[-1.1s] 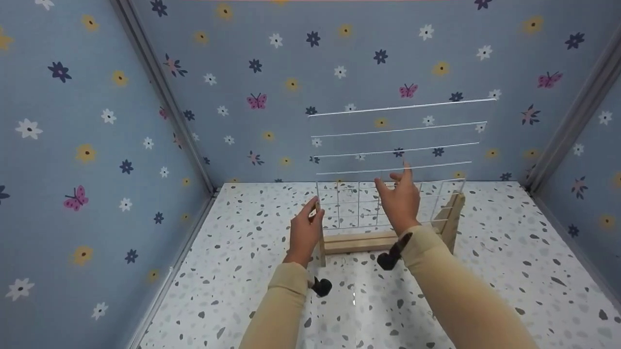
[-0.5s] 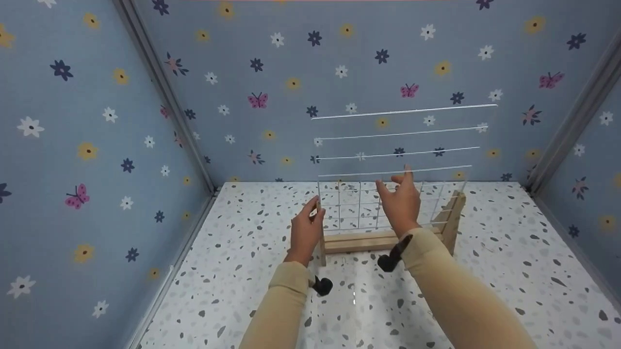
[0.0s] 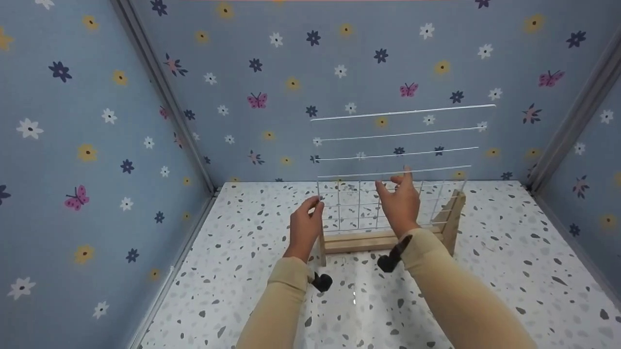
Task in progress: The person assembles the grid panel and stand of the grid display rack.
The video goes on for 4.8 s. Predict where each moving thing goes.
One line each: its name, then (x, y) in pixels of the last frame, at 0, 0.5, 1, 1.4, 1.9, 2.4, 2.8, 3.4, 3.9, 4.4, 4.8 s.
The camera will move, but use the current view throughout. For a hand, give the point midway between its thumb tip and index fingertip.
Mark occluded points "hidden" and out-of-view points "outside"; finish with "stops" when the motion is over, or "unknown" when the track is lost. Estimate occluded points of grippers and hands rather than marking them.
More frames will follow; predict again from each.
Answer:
right hand: (384, 169) (384, 170) (383, 172) (379, 176) (415, 177) (462, 174) (453, 177) stops

